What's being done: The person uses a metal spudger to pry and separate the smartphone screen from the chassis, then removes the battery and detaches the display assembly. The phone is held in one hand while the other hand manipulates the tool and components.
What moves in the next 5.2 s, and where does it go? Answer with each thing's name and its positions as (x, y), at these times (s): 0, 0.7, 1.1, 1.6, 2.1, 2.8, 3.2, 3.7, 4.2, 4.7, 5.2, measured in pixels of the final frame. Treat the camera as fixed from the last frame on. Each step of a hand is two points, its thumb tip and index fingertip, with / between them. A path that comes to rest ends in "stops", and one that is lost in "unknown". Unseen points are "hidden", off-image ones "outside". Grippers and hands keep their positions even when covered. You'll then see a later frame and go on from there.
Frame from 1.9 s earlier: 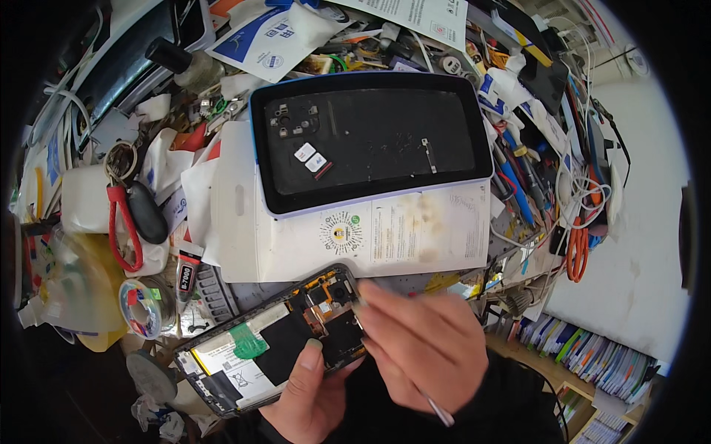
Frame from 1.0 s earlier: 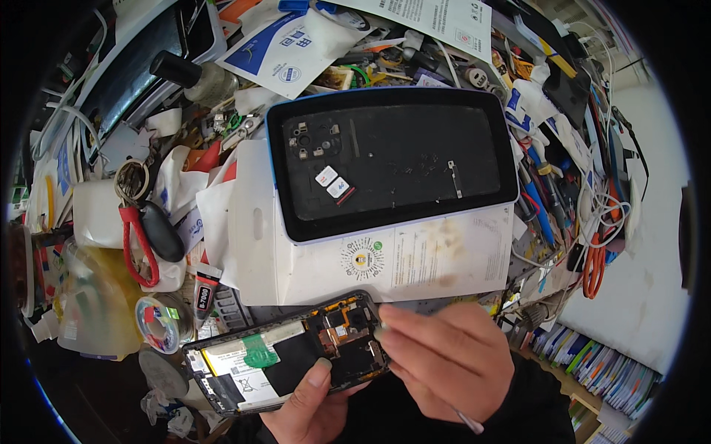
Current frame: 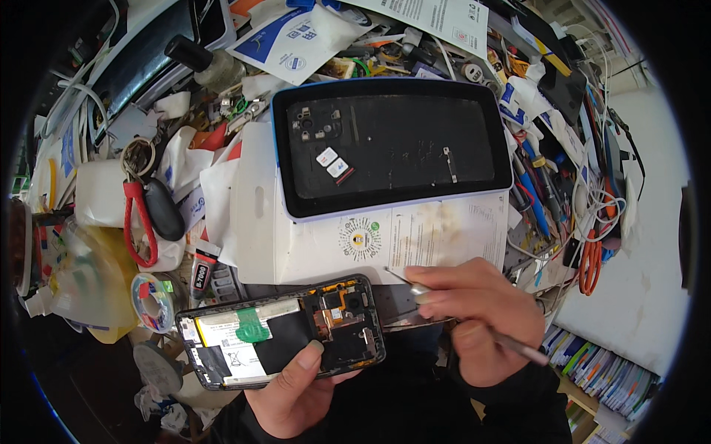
opened smartphone with exposed battery: (281, 335) (273, 372) (269, 380) (262, 385) (310, 393) (316, 356) (308, 331) (303, 328) (301, 322) stops
pink-handled metal precision knife: (471, 319) (484, 415) (433, 401) (484, 398) (473, 377) (522, 390) (465, 407) (451, 410) (447, 400) (441, 391) (440, 386)
left hand: (303, 345)/(308, 295) (301, 397)/(300, 324) (294, 400)/(291, 331) (287, 408)/(299, 333) (344, 430)/(335, 331) (359, 385)/(351, 301) (308, 325)/(354, 296) (307, 328)/(348, 311) (317, 326)/(338, 301) (309, 324)/(340, 302) (321, 325)/(338, 296)
right hand: (450, 333)/(426, 297) (432, 394)/(416, 358) (375, 370)/(380, 366) (417, 372)/(410, 350) (417, 372)/(387, 352) (554, 372)/(504, 348) (435, 407)/(444, 399) (430, 410)/(437, 393) (424, 393)/(430, 379) (424, 390)/(429, 374) (421, 381)/(422, 364)

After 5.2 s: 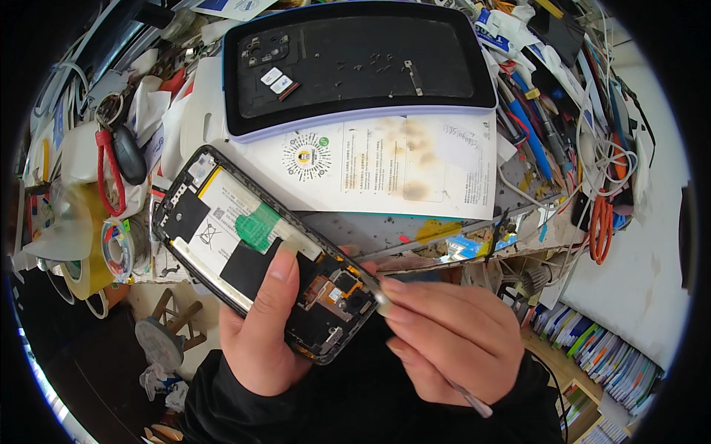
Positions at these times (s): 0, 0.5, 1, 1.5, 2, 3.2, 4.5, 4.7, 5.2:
pink-handled metal precision knife: (421, 343) (415, 336) (418, 339) (413, 338) (401, 330) (415, 332) (388, 310) stops
left hand: (280, 258)/(306, 233) (281, 254)/(303, 227) (288, 260)/(306, 234) (290, 261)/(309, 238) (295, 266)/(302, 241) (285, 260)/(300, 238) (277, 262)/(286, 235) stops
right hand: (400, 336)/(397, 311) (389, 322)/(378, 297) (386, 324)/(380, 297) (386, 327)/(383, 301) (384, 311)/(363, 289) (384, 325)/(375, 300) (370, 304)/(353, 279) stops

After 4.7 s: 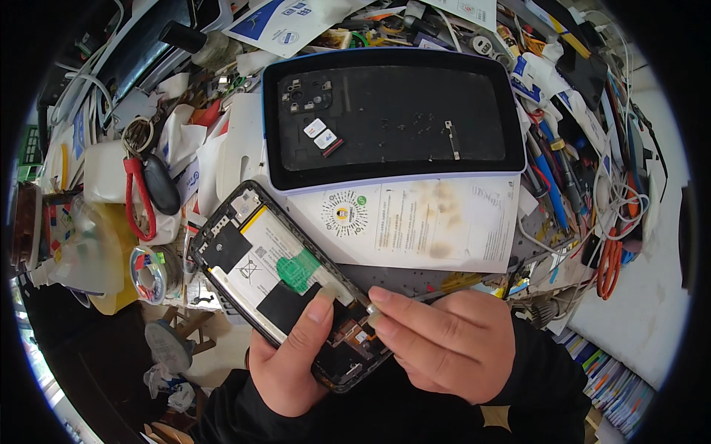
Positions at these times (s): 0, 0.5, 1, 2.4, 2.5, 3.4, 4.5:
pink-handled metal precision knife: (412, 345) (411, 351) (414, 353) (406, 396) (364, 421) (421, 364) (419, 357)
left hand: (311, 303)/(321, 272) (312, 305)/(319, 273) (313, 302)/(318, 273) (315, 306)/(340, 283) (317, 302)/(342, 288) (318, 315)/(324, 284) (321, 314)/(319, 280)
right hand: (394, 339)/(385, 320) (392, 341)/(385, 326) (385, 338)/(378, 327) (374, 373)/(346, 378) (374, 393)/(351, 386) (406, 341)/(394, 335) (396, 350)/(389, 337)

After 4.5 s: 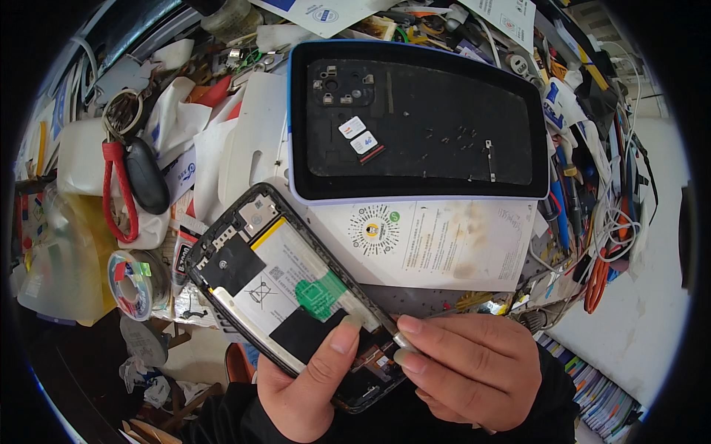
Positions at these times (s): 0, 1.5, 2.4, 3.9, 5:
pink-handled metal precision knife: (438, 376) (428, 365) (432, 362) (424, 357) (414, 348)
left hand: (330, 332)/(324, 292) (335, 331)/(329, 294) (335, 319)/(337, 284) (337, 319)/(335, 283) (341, 321)/(341, 281)
right hand: (411, 369)/(410, 359) (413, 358)/(402, 350) (415, 367)/(405, 344) (408, 357)/(392, 331) (410, 354)/(388, 319)

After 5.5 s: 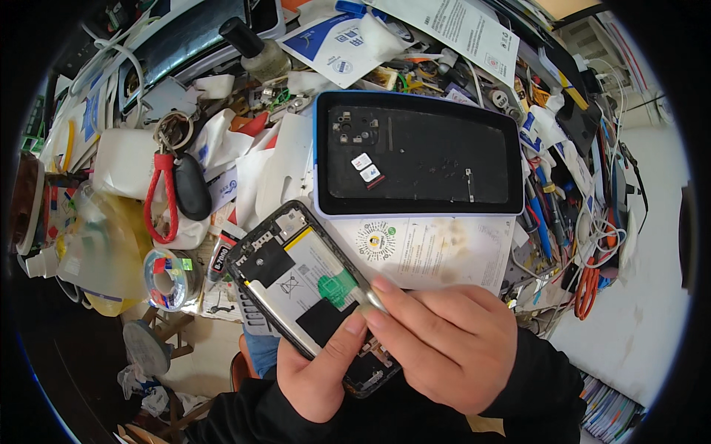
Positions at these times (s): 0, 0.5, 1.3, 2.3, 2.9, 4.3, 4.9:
opened smartphone with exposed battery: (317, 300) (316, 300) (322, 300) (325, 301) (326, 302) (331, 301) (334, 301)
pink-handled metal precision knife: (411, 339) (405, 332) (419, 349) (414, 343) (401, 328) (369, 293) (374, 294)
left hand: (353, 320)/(352, 289) (357, 322)/(355, 291) (357, 323)/(358, 291) (358, 325)/(352, 289) stops
right hand: (404, 345)/(386, 310) (407, 345)/(386, 308) (408, 347)/(389, 312) (404, 339)/(379, 297) (400, 338)/(374, 296) (383, 314)/(345, 255) (390, 323)/(357, 267)

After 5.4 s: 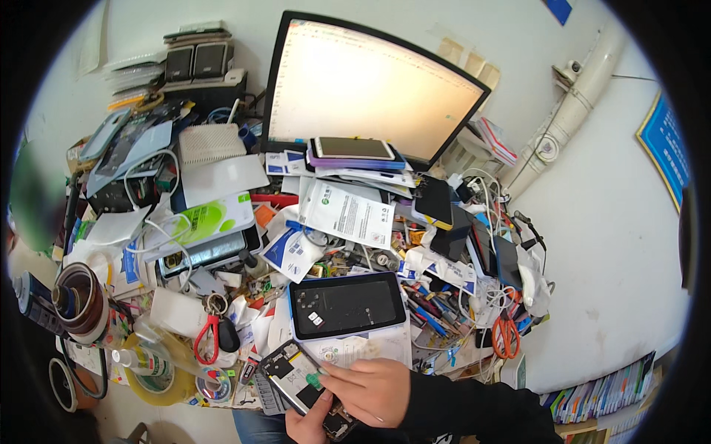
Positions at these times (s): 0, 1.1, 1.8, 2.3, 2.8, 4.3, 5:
opened smartphone with exposed battery: (309, 390) outside outside outside outside (312, 438) (294, 407)
pink-handled metal precision knife: (347, 394) (418, 425) outside (381, 433) (398, 428) (391, 412) (384, 418)
left hand: (329, 397)/(329, 383) outside outside outside outside outside/(338, 404) (305, 401)/(309, 376)
right hand: (339, 397)/(320, 371) (422, 422)/(390, 419) outside/(332, 440) outside/(333, 431) (368, 433)/(348, 420) (360, 416)/(337, 396) (368, 428)/(368, 411)

